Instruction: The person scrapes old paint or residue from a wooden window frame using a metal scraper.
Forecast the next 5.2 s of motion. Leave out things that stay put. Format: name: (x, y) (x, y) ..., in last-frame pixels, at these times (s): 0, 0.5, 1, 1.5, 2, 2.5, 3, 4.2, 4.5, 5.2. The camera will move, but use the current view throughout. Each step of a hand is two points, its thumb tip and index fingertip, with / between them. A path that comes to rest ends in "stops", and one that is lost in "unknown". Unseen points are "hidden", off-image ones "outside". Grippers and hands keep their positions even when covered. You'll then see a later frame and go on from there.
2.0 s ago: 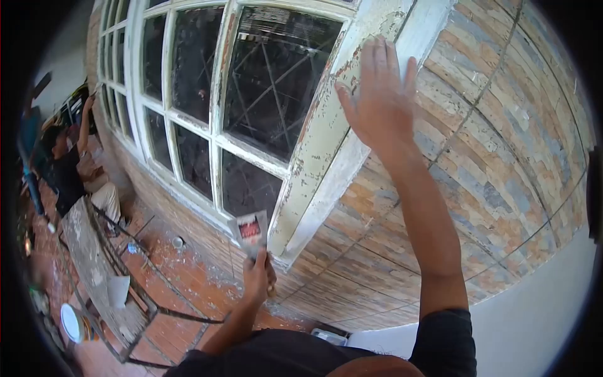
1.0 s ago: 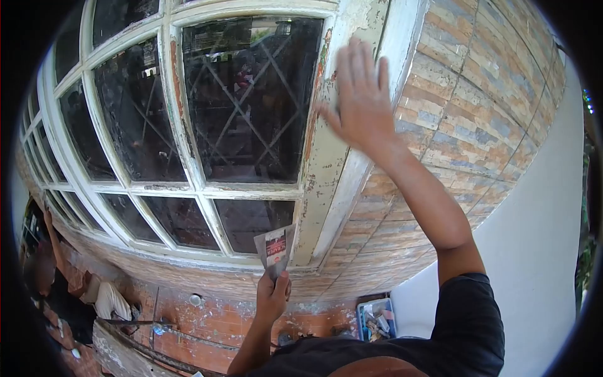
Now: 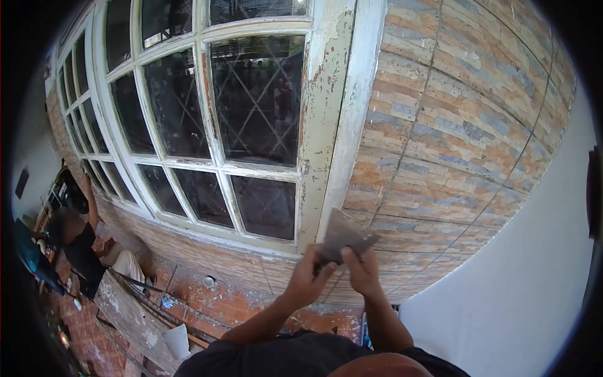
metal scraper with wooden handle: (337, 245) (350, 142) (343, 94) (340, 83) (350, 72) (319, 92) (350, 88) (327, 81) (319, 80) (301, 44)
left hand: (331, 259)/(327, 247) (356, 150)/(361, 172) (348, 101)/(357, 111) (346, 89)/(353, 101) (355, 78)/(363, 92) (312, 115)/(303, 89) (348, 111)/(336, 80) (322, 99)/(322, 67) (306, 99)/(314, 67) (293, 60)/(298, 34)
right hand: (342, 250)/(335, 240) (394, 157)/(409, 121) (362, 78)/(341, 64) (356, 75)/(336, 56) (356, 72)/(346, 47) (353, 94)/(354, 64) (361, 95)/(358, 68) (380, 92)/(391, 71) (378, 92)/(386, 72) (375, 92)/(381, 75)

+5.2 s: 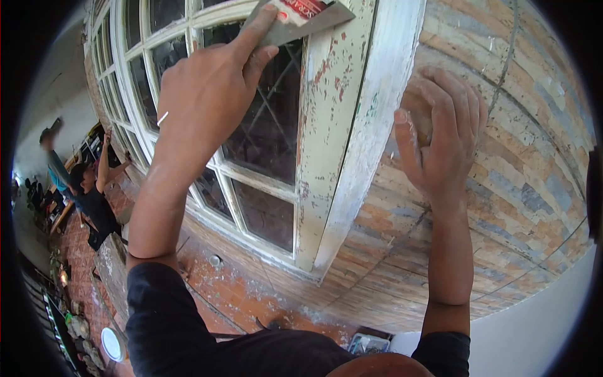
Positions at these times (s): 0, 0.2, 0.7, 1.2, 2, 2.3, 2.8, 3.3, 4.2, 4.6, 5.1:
metal scraper with wooden handle: (281, 26) (280, 18) (293, 0) (276, 251) (298, 233) (334, 169) (332, 146) (327, 146) (311, 159) (310, 157) (314, 152)
left hand: (268, 51)/(276, 11) (257, 44)/(251, 8) (279, 23)/outside (276, 276)/(275, 245) (286, 261)/(290, 269) (320, 209)/(323, 224) (326, 175)/(332, 191) (316, 181)/(327, 189) (309, 174)/(314, 193) (305, 167)/(315, 182) (307, 159)/(328, 180)
right hand: (401, 112)/(414, 85) (398, 111)/(410, 86) (397, 108)/(408, 84) (342, 280)/(342, 272) (279, 227)/(282, 217) (324, 167)/(319, 171) (319, 136)/(328, 144) (319, 136)/(325, 139) (318, 191)/(315, 146) (334, 174)/(310, 138) (336, 140)/(318, 120)

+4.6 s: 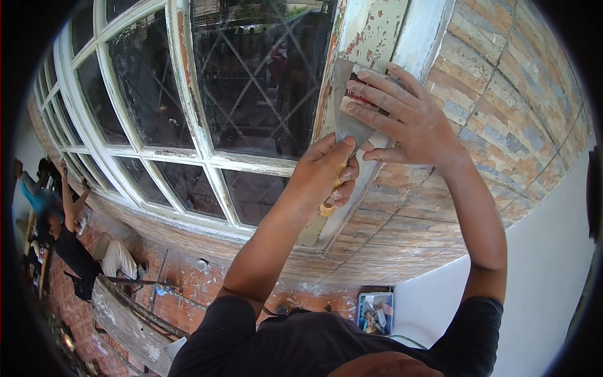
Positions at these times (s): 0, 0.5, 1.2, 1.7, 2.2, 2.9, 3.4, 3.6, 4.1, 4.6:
metal scraper with wooden handle: (351, 127) (357, 122) (356, 128) (359, 126) (358, 122) (358, 110) (306, 205) (274, 216) (286, 219) (291, 196)
left hand: (350, 137)/(360, 151) (355, 128)/(374, 147) (354, 131)/(374, 147) (354, 127)/(379, 143) (353, 128)/(378, 147) (354, 115)/(378, 142) (305, 217)/(306, 220) (282, 223)/(280, 225) (295, 228)/(298, 226) (299, 199)/(306, 204)
right hand: (373, 140)/(353, 108) (374, 109)/(357, 90) (368, 117)/(353, 94) (373, 108)/(356, 88) (372, 113)/(356, 87) (369, 109)/(354, 81) (407, 99)/(396, 88) (417, 175)/(417, 169) (303, 199)/(295, 191) (306, 169)/(294, 168)

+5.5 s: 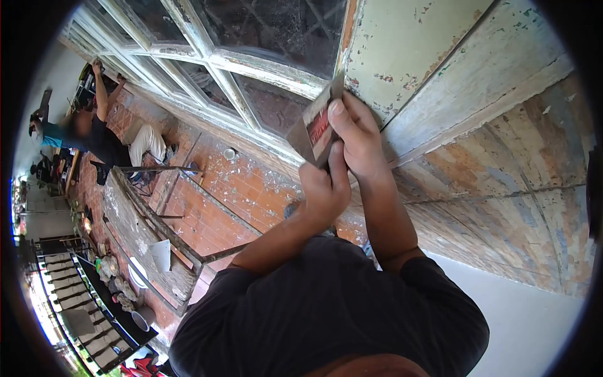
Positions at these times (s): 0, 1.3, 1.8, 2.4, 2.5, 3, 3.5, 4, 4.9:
metal scraper with wooden handle: (318, 146) (315, 152) (303, 147) (275, 145) (279, 143) (232, 115) (263, 122) (299, 138) (336, 152)
left hand: (336, 142)/(341, 138) (331, 162)/(332, 146) (318, 160)/(322, 144) (287, 151)/(296, 149) (292, 148)/(301, 145) (237, 117)/(251, 124) (268, 132)/(278, 147) (294, 146)/(289, 167) (307, 166)/(319, 157)
right hand: (333, 99)/(311, 101) (327, 136)/(305, 141) (309, 138)/(293, 135) (329, 210)/(332, 228) (333, 212)/(337, 227) (331, 218)/(333, 232) (321, 209)/(312, 210) (345, 192)/(343, 188) (360, 162)/(371, 122)

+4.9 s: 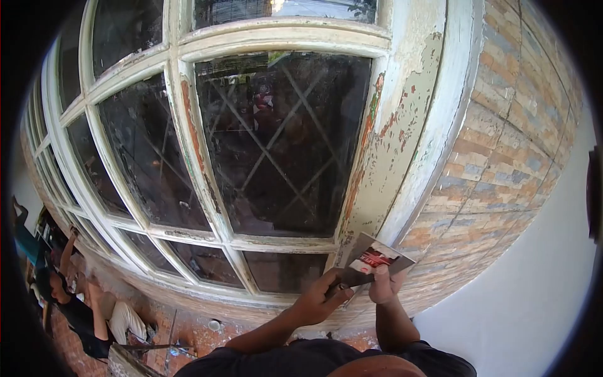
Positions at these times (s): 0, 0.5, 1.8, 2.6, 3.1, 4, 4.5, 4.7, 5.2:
metal scraper with wooden handle: (363, 270) (390, 216) (353, 249) (356, 236) (350, 233) (358, 231) (358, 249) (354, 230) (378, 271)
left hand: (349, 287)/(350, 280) (391, 243)/(387, 240) (366, 268)/(370, 280) (371, 249)/(368, 242) (357, 243)/(355, 237) (374, 223)/(364, 213) (372, 236)/(361, 229) (371, 242)/(361, 233) (373, 278)/(363, 276)
right hand: (380, 266)/(373, 247) (402, 196)/(389, 186) (361, 240)/(342, 245) (364, 216)/(346, 229) (368, 214)/(347, 228) (372, 254)/(357, 224) (367, 270)/(351, 244) (373, 254)/(355, 226) (386, 298)/(381, 247)

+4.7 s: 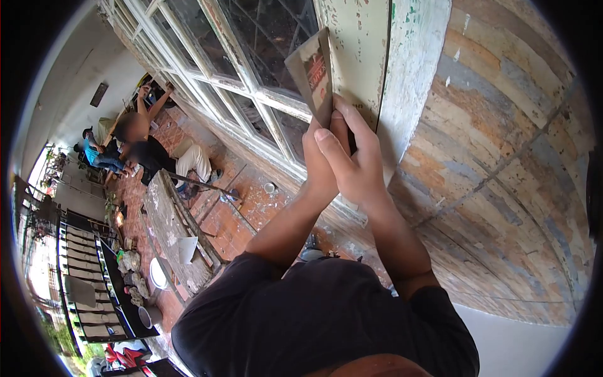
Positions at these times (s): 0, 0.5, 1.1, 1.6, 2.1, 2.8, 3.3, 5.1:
metal scraper with wooden handle: (318, 99) (343, 171) (327, 74) (332, 78) (342, 59) (324, 22) (354, 21) (342, 23)
left hand: (340, 125)/(339, 112) (343, 181)/(335, 171) (340, 89)/(357, 107) (323, 96)/(346, 98) (340, 107)/(328, 26) (320, 29)/(332, 51) (373, 20)/(388, 38) (356, 25)/(364, 46)
right hand: (320, 133)/(333, 100) (313, 200)/(352, 140) (362, 34)/outside (384, 45)/(347, 13) (374, 16)/outside outside outside unknown

